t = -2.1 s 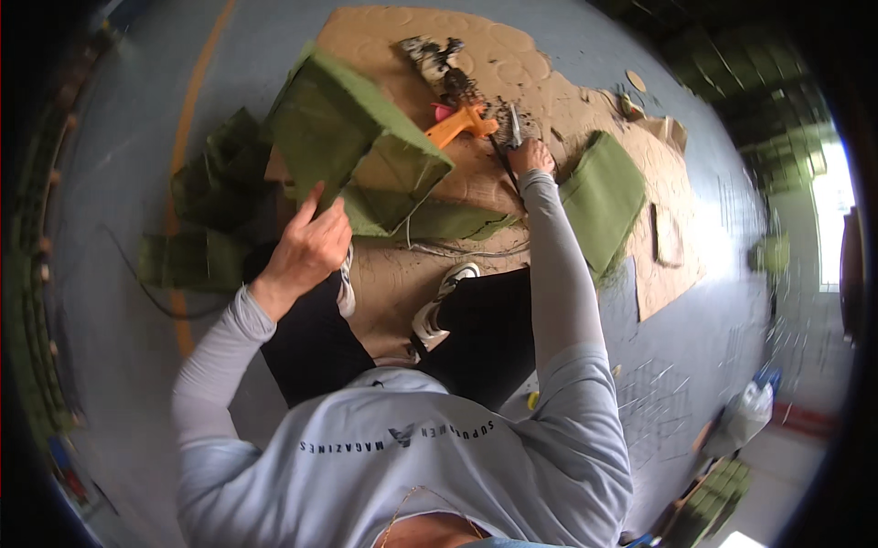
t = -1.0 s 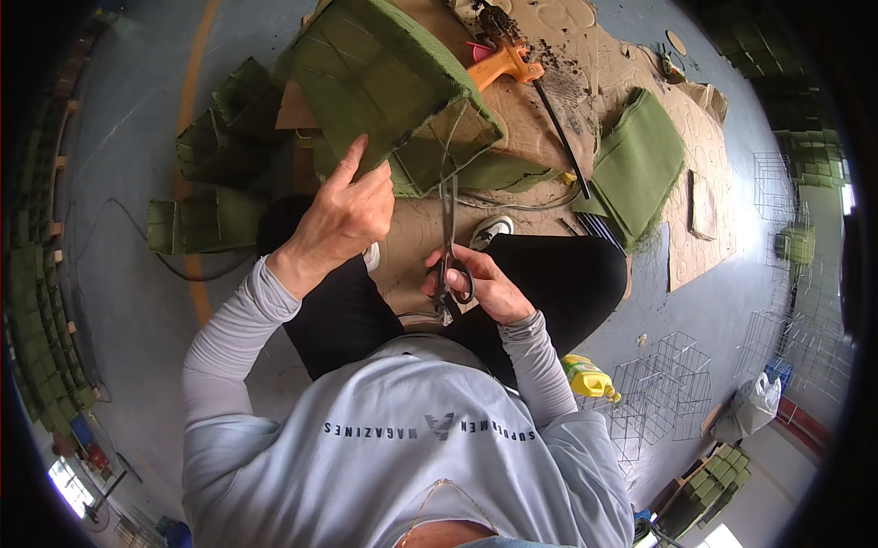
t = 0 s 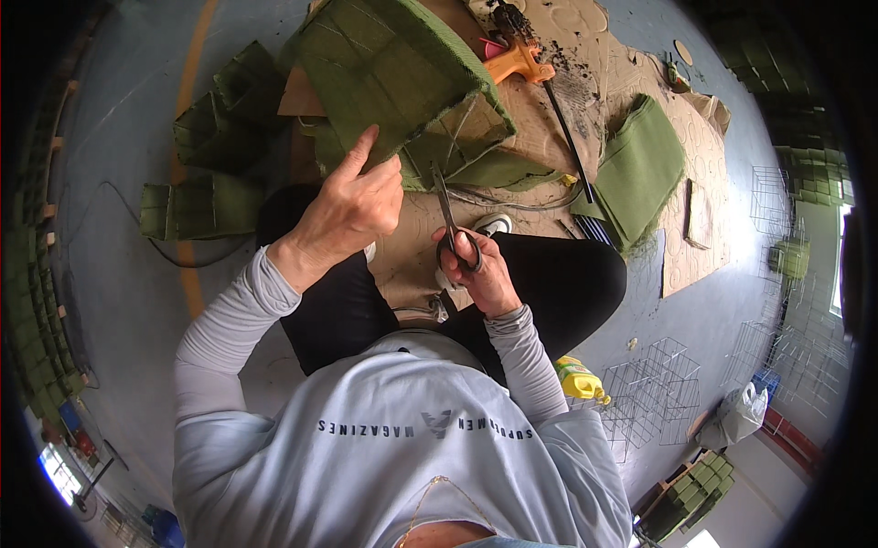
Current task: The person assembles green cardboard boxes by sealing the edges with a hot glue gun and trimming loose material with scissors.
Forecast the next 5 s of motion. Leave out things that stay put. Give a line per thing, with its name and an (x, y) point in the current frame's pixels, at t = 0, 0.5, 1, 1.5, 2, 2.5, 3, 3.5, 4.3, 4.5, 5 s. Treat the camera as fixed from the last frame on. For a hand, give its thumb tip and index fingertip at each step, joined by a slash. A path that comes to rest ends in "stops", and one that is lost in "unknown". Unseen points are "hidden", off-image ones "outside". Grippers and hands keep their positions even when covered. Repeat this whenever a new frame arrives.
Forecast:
green fabric-covered wire box: (399, 85) (394, 90) (383, 86) (384, 89) (391, 94) (392, 99) (372, 96) (377, 100) stops
black-handled scissors: (451, 227) (456, 243) (471, 142) (469, 156) (467, 172) (476, 189) (412, 248) (398, 236) (394, 233) (395, 233) (395, 225)
left hand: (376, 192)/(384, 179) (367, 187)/(373, 178) (359, 192)/(366, 172) (394, 165)/(394, 163) (386, 170)/(387, 169) (374, 167)/(378, 164) (351, 156)/(364, 149) (363, 162)/(370, 146) (364, 166)/(371, 146) stops
right hand: (463, 235)/(437, 242) (443, 256)/(448, 234) (425, 156)/(447, 145) (423, 164)/(442, 154) (419, 172)/(437, 163) (437, 189)/(444, 183) (410, 252)/(379, 265) (411, 235)/(364, 262) (406, 232)/(366, 266) (405, 236)/(368, 265) (405, 221)/(367, 257)

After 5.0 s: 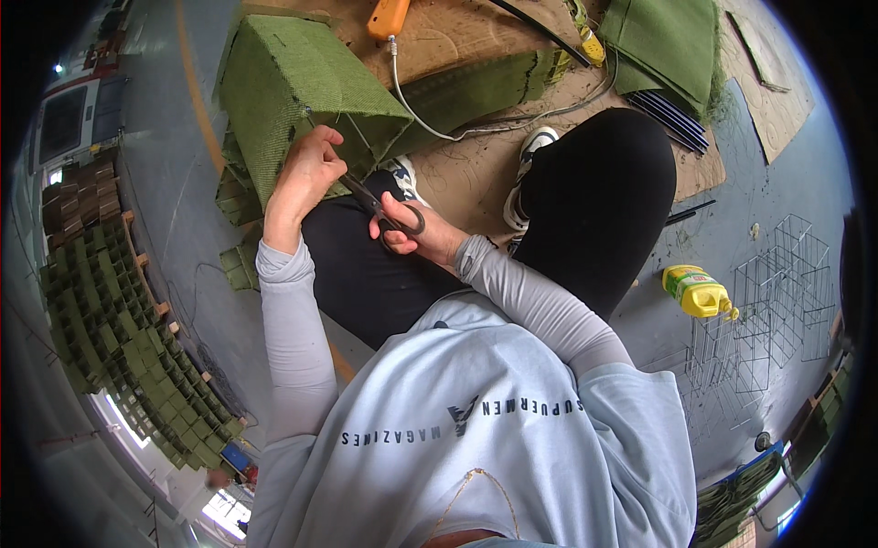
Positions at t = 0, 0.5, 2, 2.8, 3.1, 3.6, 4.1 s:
green fabric-covered wire box: (310, 107) (308, 98) (230, 38) (203, 96) (215, 85) (211, 96) (238, 103)
black-handled scissors: (370, 201) (428, 240) outside outside outside outside outside
left hand: (336, 163)/(335, 143) (324, 133)/(325, 122) (241, 58)/(235, 43) (233, 95)/(226, 111) (243, 91)/(236, 108) (244, 99)/(234, 119) (292, 144)/(272, 143)
right hand: (385, 191)/(377, 238) (435, 284)/(430, 256) (255, 7)/outside (241, 68)/(240, 63) (205, 17)/(208, 5) outside outside

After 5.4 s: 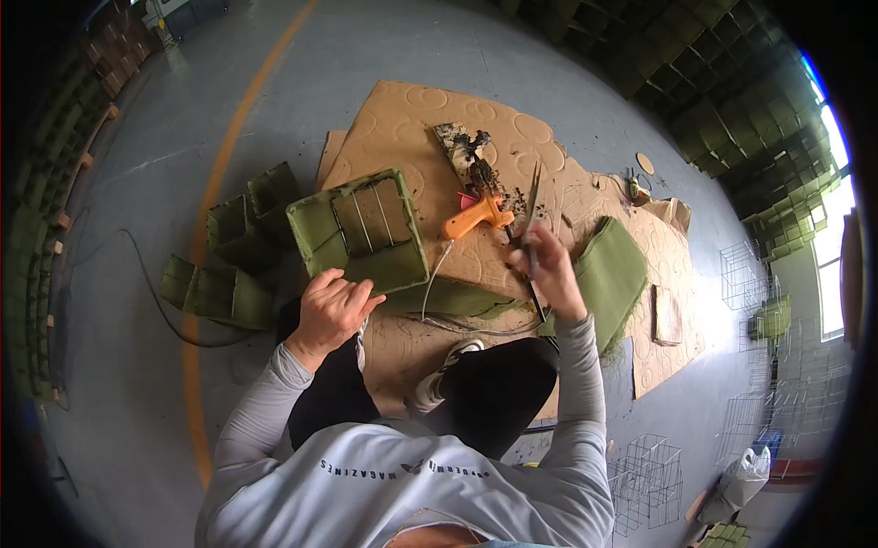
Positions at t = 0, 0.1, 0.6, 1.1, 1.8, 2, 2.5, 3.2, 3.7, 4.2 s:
green fabric-covered wire box: (358, 234) (360, 234) (365, 247) (356, 240) (369, 261) (375, 262) (369, 258) (376, 262) stops
black-handled scissors: (530, 226) (485, 254) (413, 189) (472, 212) (426, 279) (433, 279) (421, 299) stops
left hand: (380, 294)/(367, 282) (380, 295)/(369, 283) (386, 302)/(378, 286) (377, 309)/(366, 294) (358, 259)/(372, 245) (368, 259)/(374, 244) (363, 243)/(352, 235) (366, 241)/(355, 234) (367, 241)/(353, 235) (358, 224)/(351, 224)
right hand: (518, 254)/(520, 234) (488, 269)/(486, 235) (419, 215)/(427, 186) (435, 245)/(454, 229) (396, 290)/(418, 256) (402, 293)/(423, 259) (426, 340)/(434, 291) (419, 333)/(437, 308) (416, 329)/(446, 317) (413, 335)/(443, 309)

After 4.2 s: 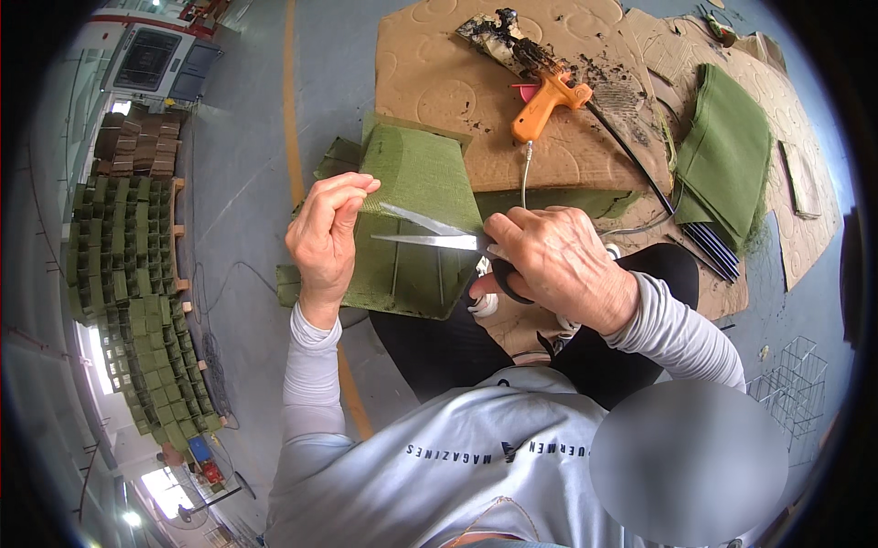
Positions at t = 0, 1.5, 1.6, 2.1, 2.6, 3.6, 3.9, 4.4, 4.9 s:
green fabric-covered wire box: (407, 219) (390, 226) (391, 226) (396, 221) (379, 214) (397, 133) (404, 124) (388, 137) (404, 123)
black-handled scissors: (475, 242) (446, 209) (447, 207) (575, 131) (601, 41) (591, 52) stops
left hand: (359, 191)/(358, 192) (335, 177)/(353, 172) (336, 178)/(352, 173) (388, 205)/(365, 189) (363, 185)/(347, 176) (292, 125)/(305, 113) (327, 93)/(330, 83) (370, 156)/(362, 147) (377, 65)/(388, 74)
right hand: (485, 288)/(515, 244) (460, 244)/(492, 209) (461, 245)/(494, 209) (553, 162)/(575, 139) (596, 53)/(614, 48) (425, 74)/(446, 79) (430, 84)/(455, 85) (405, 138)/(411, 131) (400, 147)/(406, 145)

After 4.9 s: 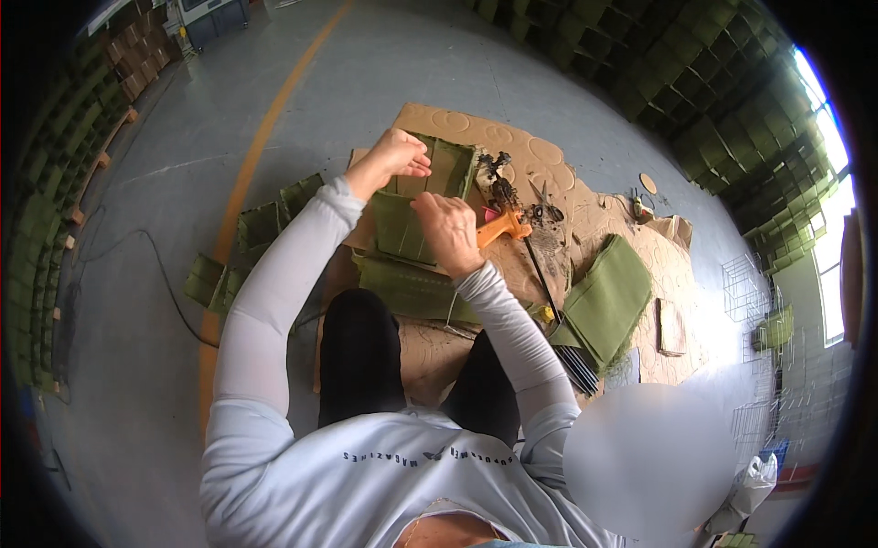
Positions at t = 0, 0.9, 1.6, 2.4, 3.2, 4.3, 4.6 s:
green fabric-covered wire box: (424, 196) (424, 192) (423, 192) (405, 195) (390, 212) (396, 211) (399, 210)
black-handled scissors: (543, 204) (543, 204) (543, 204) (543, 204) (543, 204) (521, 293) (483, 287)
left hand: (429, 147)/(427, 157) (441, 154)/(440, 155) (441, 156)/(441, 153) (452, 234)/(453, 231) (441, 253)/(436, 247) (444, 257)/(444, 259) (445, 256)/(445, 260)
right hand: (418, 209)/(424, 211) (420, 224)/(423, 223) (470, 177)/(480, 160) (439, 252)/(445, 243) (536, 217)/(539, 214) (522, 297)/(518, 288) (481, 296)/(490, 306)

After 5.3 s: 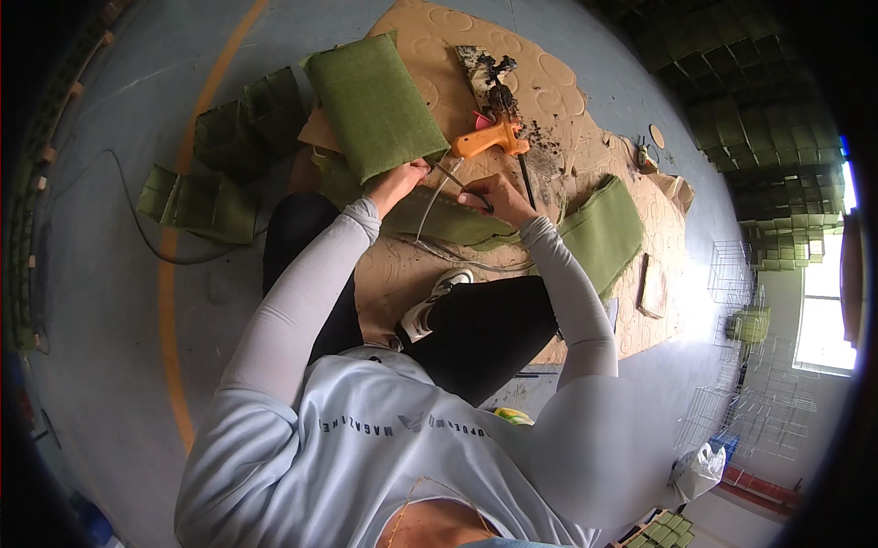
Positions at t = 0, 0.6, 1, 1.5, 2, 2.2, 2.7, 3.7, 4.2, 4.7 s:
green fabric-covered wire box: (376, 108) (375, 107) (377, 107) (371, 108) (378, 111) (378, 111) (384, 94) (378, 126) (372, 125) (359, 133)
black-handled scissors: (464, 188) (459, 182) (478, 215) (503, 199) (541, 192) (562, 169) (551, 116) stops
left hand: (426, 169)/(427, 175) (427, 171)/(427, 176) (411, 206)/(408, 207) (420, 155)/(418, 148) (426, 221)/(415, 226) (405, 210)/(397, 206) (387, 135)/(396, 108) (332, 64)/(336, 56) (341, 69)/(339, 71) (321, 82)/(329, 82)
right hand: (459, 198)/(466, 205) (454, 192)/(465, 200) (474, 227)/(482, 232) (502, 212)/(503, 222) (530, 184)/(528, 189) (542, 177)/(564, 172) (550, 130)/(558, 126) (395, 167)/(381, 141) (390, 172)/(372, 147) (398, 151)/(427, 141)

